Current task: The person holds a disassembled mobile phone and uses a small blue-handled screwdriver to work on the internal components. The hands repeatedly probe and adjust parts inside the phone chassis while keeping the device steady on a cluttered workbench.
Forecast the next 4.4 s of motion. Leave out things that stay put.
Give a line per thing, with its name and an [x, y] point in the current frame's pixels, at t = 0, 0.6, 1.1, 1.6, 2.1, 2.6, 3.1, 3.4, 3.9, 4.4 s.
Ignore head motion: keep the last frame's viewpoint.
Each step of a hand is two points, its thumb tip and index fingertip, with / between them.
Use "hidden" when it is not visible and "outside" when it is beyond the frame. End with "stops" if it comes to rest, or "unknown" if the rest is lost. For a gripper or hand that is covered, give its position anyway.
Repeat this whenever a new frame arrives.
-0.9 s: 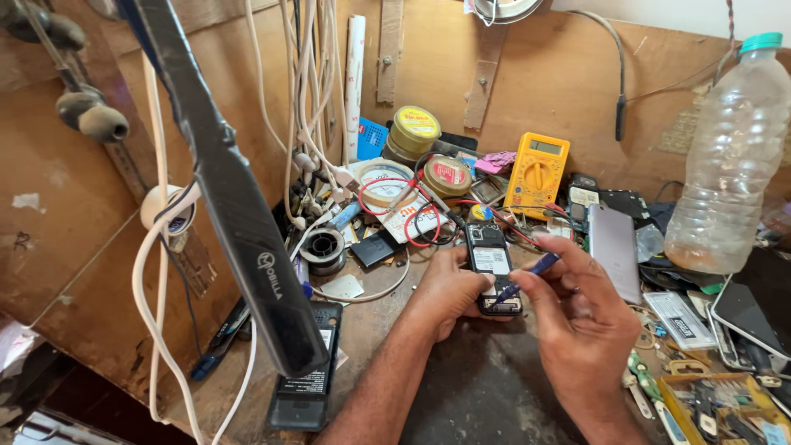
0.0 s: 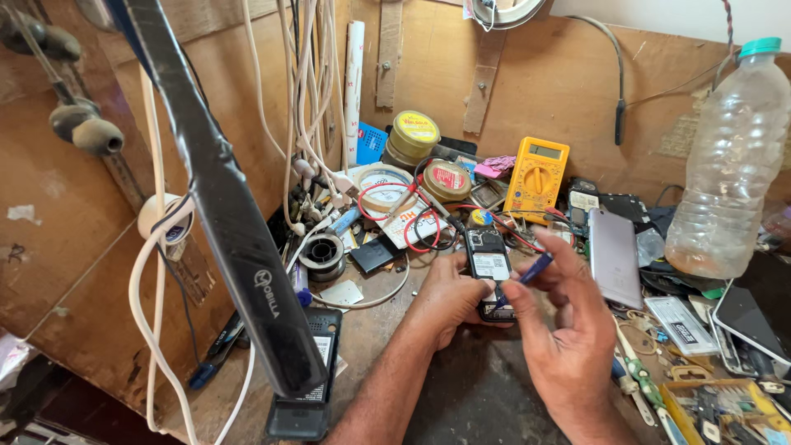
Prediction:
small blue-handled screwdriver: [523, 279] [535, 277] [538, 304] [521, 320] [520, 320] [583, 268] [572, 288] [553, 282] [542, 287] [540, 288]
right hand: [511, 289]/[543, 237] [530, 286]/[569, 226] [509, 302]/[514, 294] [503, 318]/[500, 302] [503, 319]/[500, 300] [566, 272]/[564, 243] [570, 271]/[563, 276] [552, 279]/[566, 267] [541, 289]/[574, 249] [537, 290]/[567, 249]

